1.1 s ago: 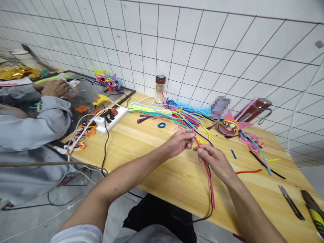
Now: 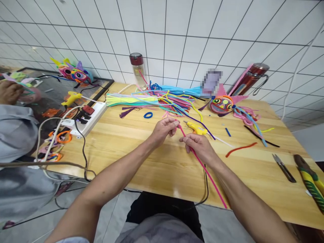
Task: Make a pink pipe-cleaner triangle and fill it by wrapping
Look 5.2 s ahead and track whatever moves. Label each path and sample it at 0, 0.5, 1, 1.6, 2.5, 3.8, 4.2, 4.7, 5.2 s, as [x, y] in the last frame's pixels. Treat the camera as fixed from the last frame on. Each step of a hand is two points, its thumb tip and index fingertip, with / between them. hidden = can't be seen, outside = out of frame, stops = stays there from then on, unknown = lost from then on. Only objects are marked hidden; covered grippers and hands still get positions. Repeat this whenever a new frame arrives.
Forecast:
long pink pipe cleaner: [201, 164] [200, 163] [199, 163] [199, 164] [199, 165] [193, 152] [193, 151] stops
left hand: [181, 122]/[177, 124] [179, 121]/[176, 125] [180, 121]/[177, 125] [182, 125]/[174, 129] [184, 127]/[175, 132] [176, 117]/[169, 124] [177, 120]/[169, 125] [174, 117]/[167, 122] [176, 120]/[169, 124]
right hand: [181, 137]/[184, 147] [181, 139]/[184, 149] [181, 138]/[182, 148] [180, 140]/[179, 147] [180, 137]/[178, 143] stops

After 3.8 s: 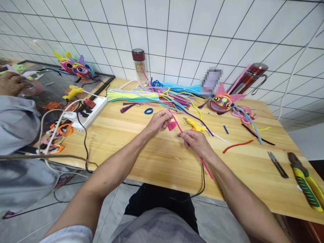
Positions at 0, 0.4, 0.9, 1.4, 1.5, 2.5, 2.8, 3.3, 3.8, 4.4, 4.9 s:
long pink pipe cleaner: [191, 146] [191, 145] [192, 145] [190, 144] [190, 144] [189, 143] [191, 143] [192, 146] [198, 156] [202, 159] [199, 160]
left hand: [176, 112]/[169, 119] [177, 115]/[169, 121] [174, 112]/[167, 118] [176, 115]/[169, 120] [176, 116]/[169, 121] [173, 114]/[167, 119] [172, 113]/[166, 119] [180, 119]/[176, 125] [181, 119]/[174, 124] [179, 117]/[174, 123] [182, 120]/[176, 124]
right hand: [179, 133]/[177, 139] [179, 134]/[179, 142] [181, 133]/[178, 139] [180, 134]/[178, 140] [180, 134]/[177, 141] [179, 135]/[176, 140] [180, 136]/[178, 141] [180, 133]/[179, 133] [181, 131]/[179, 136] [182, 131]/[178, 135] [179, 132]/[176, 138]

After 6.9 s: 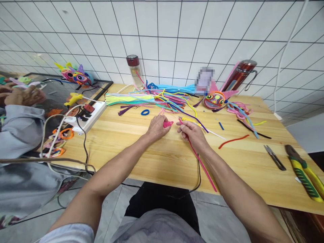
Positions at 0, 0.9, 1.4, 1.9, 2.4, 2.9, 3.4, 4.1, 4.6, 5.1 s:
pink pipe-cleaner triangle: [168, 124] [173, 127] [178, 129] stops
long pink pipe cleaner: [196, 154] [200, 156] [202, 158] [204, 161] [207, 167] [209, 171] [210, 172] [214, 181] stops
left hand: [168, 126]/[167, 124] [177, 123]/[175, 122] [179, 122]/[179, 125] [179, 124]/[174, 125] [178, 122]/[173, 123] [180, 124]/[174, 123] [180, 124]/[174, 125] stops
right hand: [180, 126]/[177, 125] [180, 124]/[180, 119] [184, 122]/[185, 128] [188, 118]/[185, 122] [179, 125]/[181, 127] [180, 126]/[182, 128] stops

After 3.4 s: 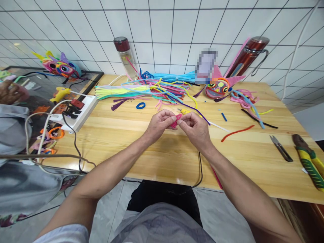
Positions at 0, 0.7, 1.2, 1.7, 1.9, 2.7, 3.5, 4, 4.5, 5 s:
long pink pipe cleaner: [213, 169] [217, 178] [218, 179] [218, 180] [218, 180] [217, 179] [216, 179] [213, 166] [214, 167] [211, 162]

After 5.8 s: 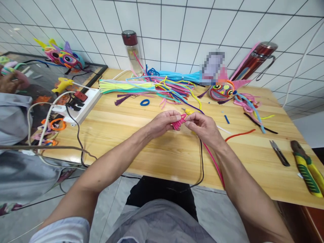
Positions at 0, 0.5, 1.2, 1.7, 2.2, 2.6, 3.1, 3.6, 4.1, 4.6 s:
pink pipe-cleaner triangle: [179, 123] [178, 124] [178, 129] [178, 130] [181, 130] [184, 121] [184, 124] [185, 124] [189, 121] [189, 120]
left hand: [185, 117]/[179, 120] [183, 118]/[180, 121] [183, 124]/[182, 125] [184, 125]/[187, 125] [187, 124]/[185, 124] [186, 125]/[186, 112] [185, 126]/[189, 122] [186, 126]/[189, 125] [189, 124]/[193, 122] [188, 125]/[192, 121]
right hand: [184, 123]/[185, 123] [183, 123]/[186, 124] [181, 127]/[187, 124] [184, 127]/[184, 126] [187, 127]/[187, 125] [190, 127]/[190, 124] [190, 126]/[191, 123] [186, 125]/[189, 121] [187, 123]/[190, 119] [189, 123]/[192, 117]

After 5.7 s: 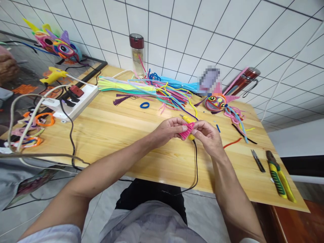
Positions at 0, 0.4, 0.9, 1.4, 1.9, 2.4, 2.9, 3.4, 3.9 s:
left hand: [190, 128]/[186, 127] [192, 129]/[185, 128] [191, 130]/[185, 128] [191, 128]/[185, 127] [191, 129]/[188, 129] [191, 127]/[187, 127] [190, 127]/[186, 128] [190, 128]/[186, 130] [192, 131]/[188, 135]

